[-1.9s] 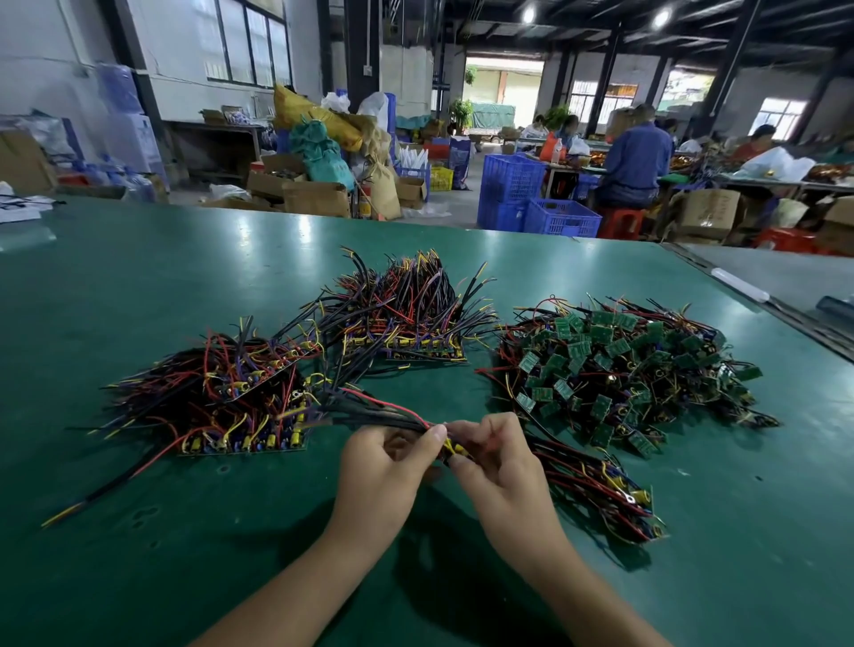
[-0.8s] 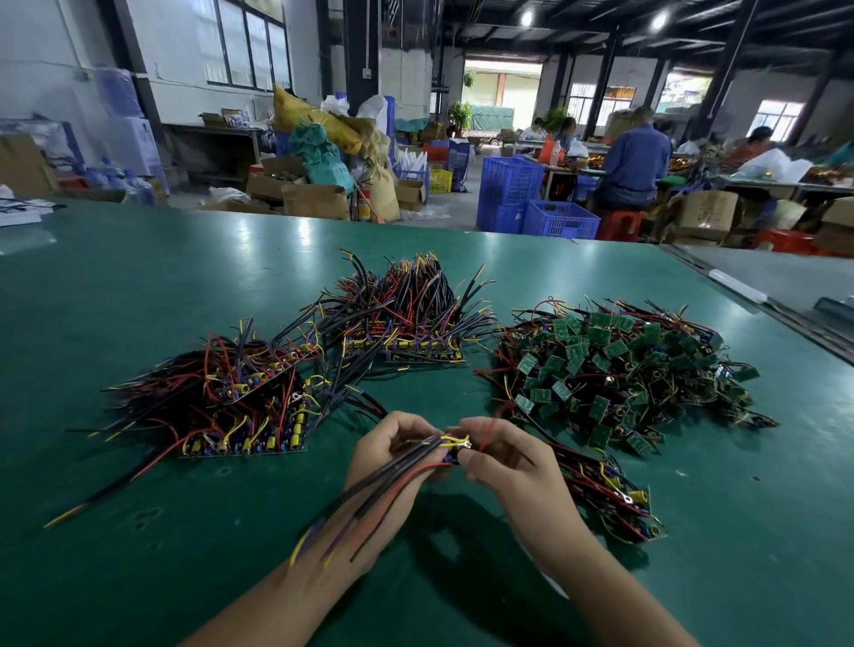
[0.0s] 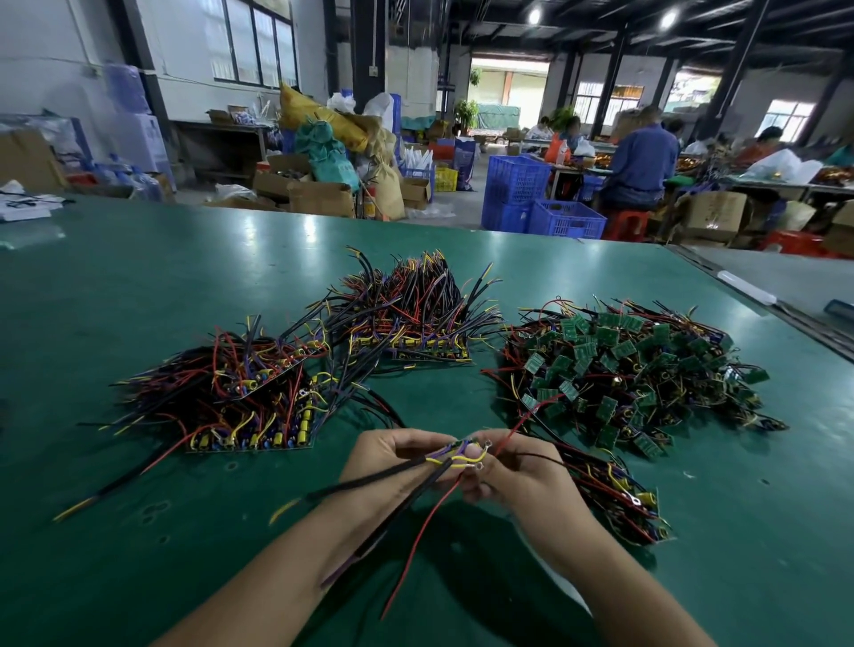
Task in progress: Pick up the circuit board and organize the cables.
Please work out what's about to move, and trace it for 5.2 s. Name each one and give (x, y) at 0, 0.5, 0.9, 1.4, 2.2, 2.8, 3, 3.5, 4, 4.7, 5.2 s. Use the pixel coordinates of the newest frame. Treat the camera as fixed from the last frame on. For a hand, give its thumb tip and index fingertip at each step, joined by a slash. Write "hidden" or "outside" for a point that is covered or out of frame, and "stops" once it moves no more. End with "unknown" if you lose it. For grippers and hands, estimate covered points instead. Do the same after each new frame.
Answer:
small circuit board pair with wires: (464, 456) (469, 463) (465, 463) (472, 454) (484, 466) (466, 469) (468, 479) (471, 491) (472, 490) (590, 459) (582, 466)
left hand: (470, 471)/(464, 451) (472, 480)/(466, 461) (466, 475)/(465, 460) (457, 475)/(459, 445) (434, 485)/(444, 457) (444, 434)/(466, 445) (454, 436)/(482, 460) (439, 546)/(507, 475) (441, 429)/(433, 465) (388, 435)/(385, 417) (421, 442)/(382, 417)
right hand: (465, 450)/(458, 455) (474, 466)/(467, 465) (471, 465)/(458, 464) (484, 439)/(465, 425) (513, 443)/(503, 415) (453, 492)/(451, 459) (441, 512)/(450, 495) (451, 526)/(441, 490) (453, 504)/(449, 492) (569, 446)/(578, 460) (561, 486)/(577, 471)

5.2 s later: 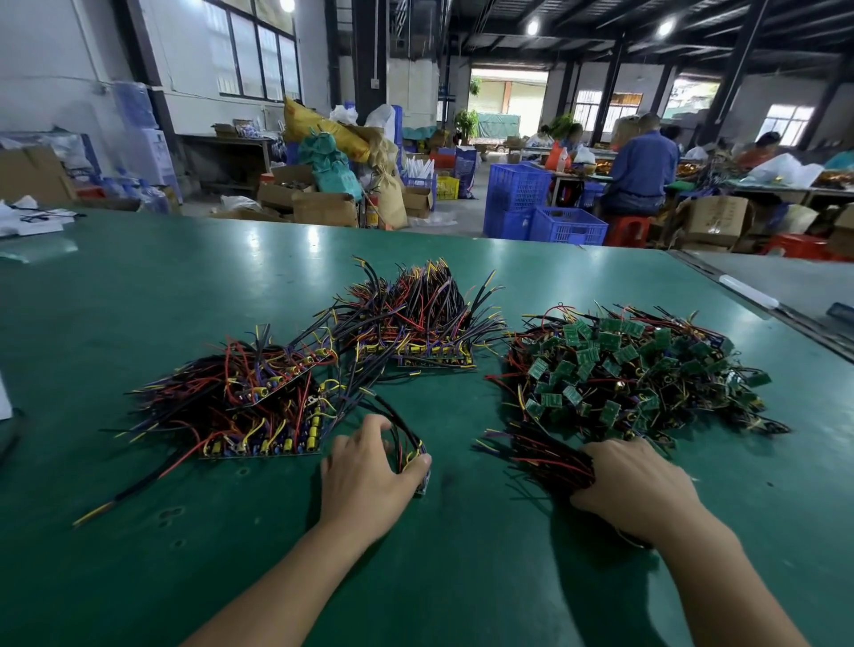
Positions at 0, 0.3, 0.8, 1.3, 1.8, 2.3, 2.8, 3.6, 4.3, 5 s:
small circuit board pair with wires: (415, 467) (414, 469) (428, 450) (455, 458) (470, 465) (462, 462) (445, 474) (466, 459) (458, 455) (455, 452)
left hand: (427, 447)/(389, 423) (425, 451)/(400, 420) (431, 429)/(410, 412) (433, 441)/(432, 414) (466, 480)/(473, 459) (456, 454)/(462, 451) (450, 439)/(465, 435) (464, 464)/(456, 461) (442, 446)/(415, 426) (454, 443)/(459, 452)
right hand: (566, 490)/(582, 475) (559, 489)/(575, 419) (500, 447)/(507, 421) (465, 464)/(459, 447) (478, 446)/(473, 450) (461, 452)/(465, 453) (454, 468)/(438, 461) (461, 457)/(466, 465) (467, 449)/(467, 450) (452, 455)/(461, 464)

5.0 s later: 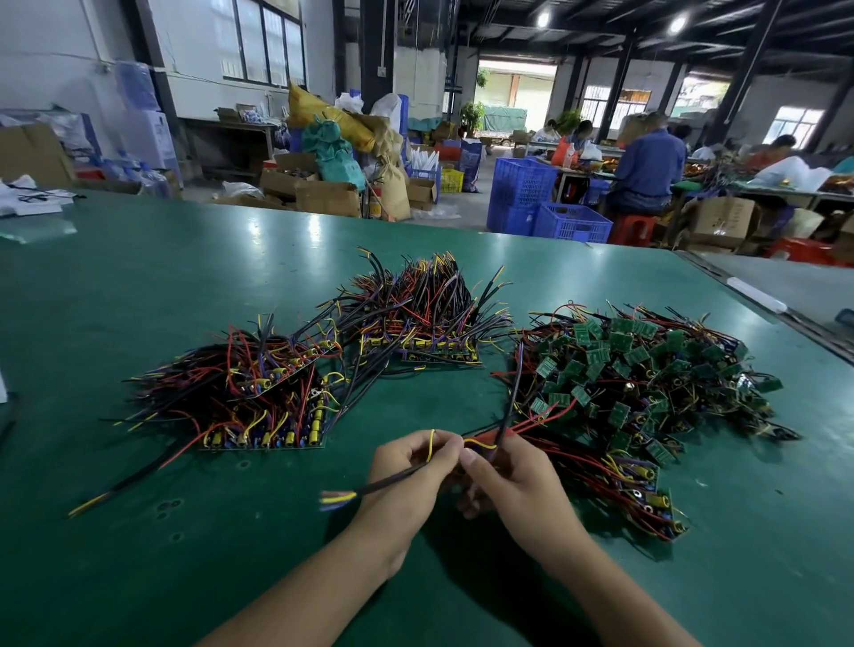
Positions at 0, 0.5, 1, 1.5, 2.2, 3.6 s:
left hand: (461, 442)/(467, 451) (466, 449)/(468, 453) (453, 454)/(457, 451) (457, 453)/(460, 447) (450, 455)/(462, 453) (451, 435)/(450, 426)
right hand: (460, 453)/(468, 462) (469, 445)/(470, 454) (464, 451)/(461, 456) (464, 453)/(456, 456) (465, 452)/(454, 457) (474, 460)/(468, 432)

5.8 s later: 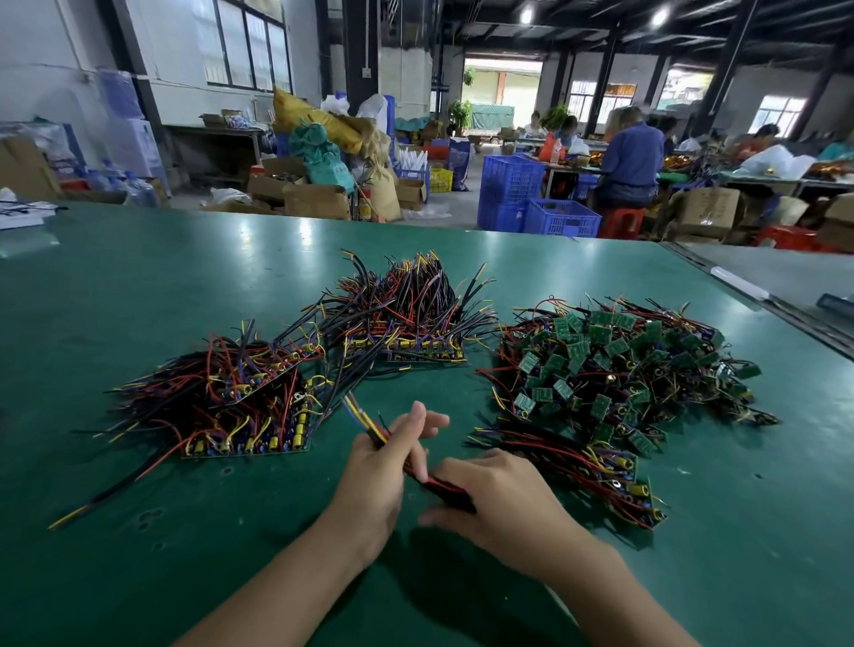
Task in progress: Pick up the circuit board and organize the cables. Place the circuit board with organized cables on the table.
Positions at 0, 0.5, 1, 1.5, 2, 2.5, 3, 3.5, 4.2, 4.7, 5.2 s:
small circuit board pair with wires: (447, 490) (577, 433) (568, 436) hidden hidden hidden hidden hidden hidden hidden hidden
green circuit board panel with wires: (260, 371) (260, 371) (260, 371) (260, 371) (260, 371) (260, 371) (260, 371) (268, 368) (236, 295) (257, 202) (434, 295)
left hand: (427, 422)/(443, 448) (417, 421)/(429, 430) (423, 435)/(426, 435) (424, 438)/(425, 439) (423, 437)/(424, 440) (423, 438)/(424, 440) (423, 443)/(425, 446) (327, 386)/(329, 334) (220, 301)/(215, 288) (241, 201)/(230, 189) (401, 338)/(399, 302)
right hand: (412, 515)/(433, 489) (586, 433)/(575, 403) (540, 473)/(568, 406) (594, 460)/(561, 415) (527, 472)/(509, 425) (518, 432)/(523, 430) (524, 430)/(525, 435) (493, 432)/(500, 448) (482, 453)/(495, 468) (479, 455)/(490, 471) (501, 332)/(477, 312)

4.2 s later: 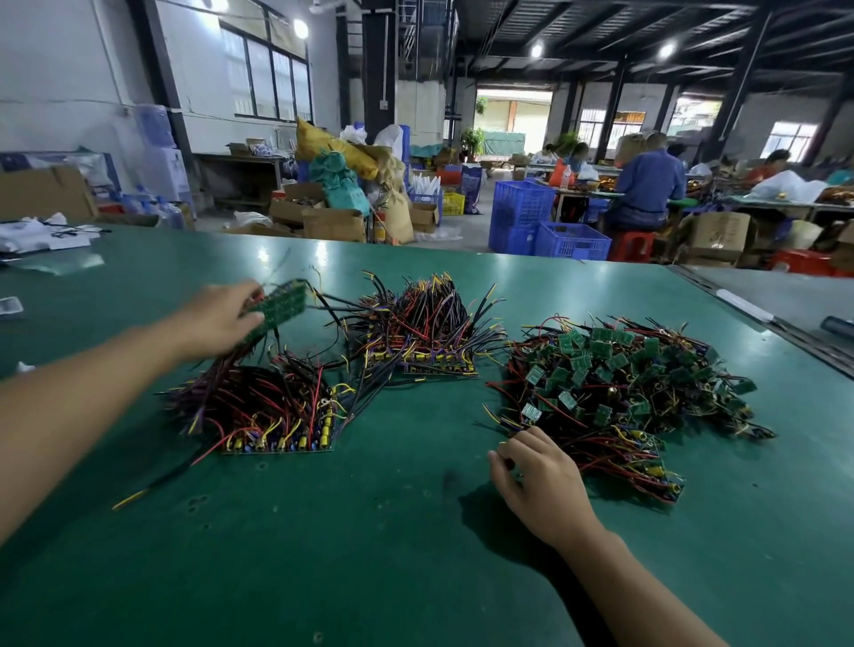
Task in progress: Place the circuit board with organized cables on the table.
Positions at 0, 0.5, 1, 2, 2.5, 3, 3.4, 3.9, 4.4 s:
green circuit board panel with wires: (274, 310) (297, 229) (450, 311) (438, 428) (426, 443) (427, 448) (424, 448) (423, 452) (416, 449)
narrow circuit board strip with wires: hidden hidden hidden (489, 415) (472, 443) (473, 450) stops
left hand: (262, 315)/(257, 303) (286, 230)/(276, 219) (422, 348)/(420, 316) (397, 408)/(432, 419) (364, 412)/(389, 428) (376, 426)/(399, 432) (375, 425)/(398, 435) (382, 436)/(412, 429) (387, 434)/(408, 428)
right hand: (492, 455)/(504, 469) (490, 457)/(500, 471) (508, 342)/(488, 326) (469, 448)/(457, 398) (462, 408)/(440, 431) (460, 409)/(466, 446) (465, 414)/(473, 461) (460, 426)/(487, 466) (459, 422)/(466, 454)

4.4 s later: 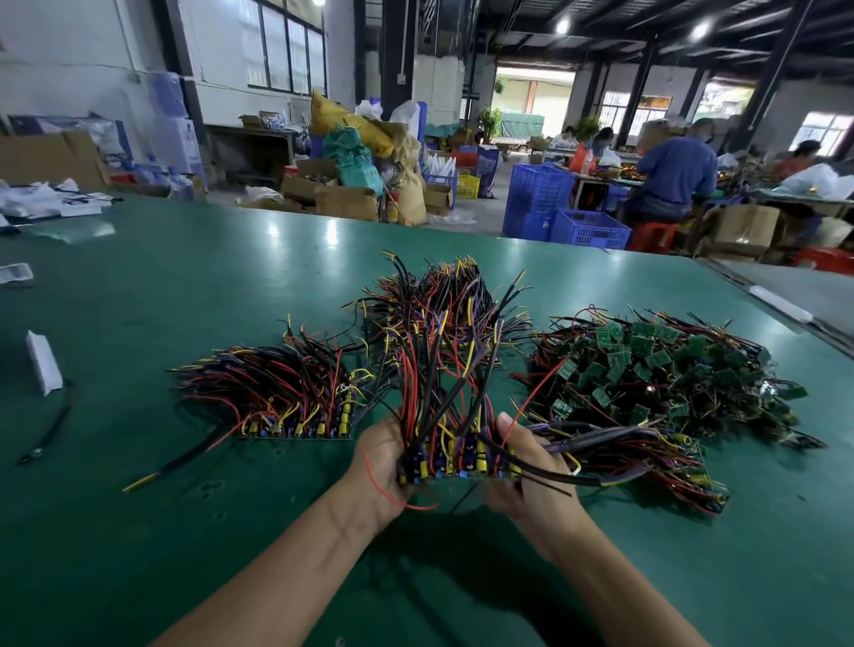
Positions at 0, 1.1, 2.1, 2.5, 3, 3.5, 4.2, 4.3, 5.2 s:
green circuit board panel with wires: (447, 446) (403, 412) (401, 463) (377, 444) stops
narrow circuit board strip with wires: (502, 454) (519, 441) (522, 447) (540, 459) (515, 475) (488, 441) (481, 444) (475, 440) (482, 446)
left hand: (411, 425)/(435, 420) (357, 381)/(384, 404) (411, 380)/(406, 394) (471, 397)/(475, 420) (514, 471)/(507, 459) (487, 431)/(470, 435) (496, 442)/(491, 434) (495, 448)/(493, 432) (495, 457)/(491, 432)
right hand: (493, 418)/(498, 452) (535, 395)/(519, 457) (500, 447)/(508, 371) (579, 378)/(515, 347) (502, 407)/(475, 404) (501, 415)/(494, 441) (492, 427)/(485, 444) (491, 431)/(481, 433) (505, 426)/(486, 431)

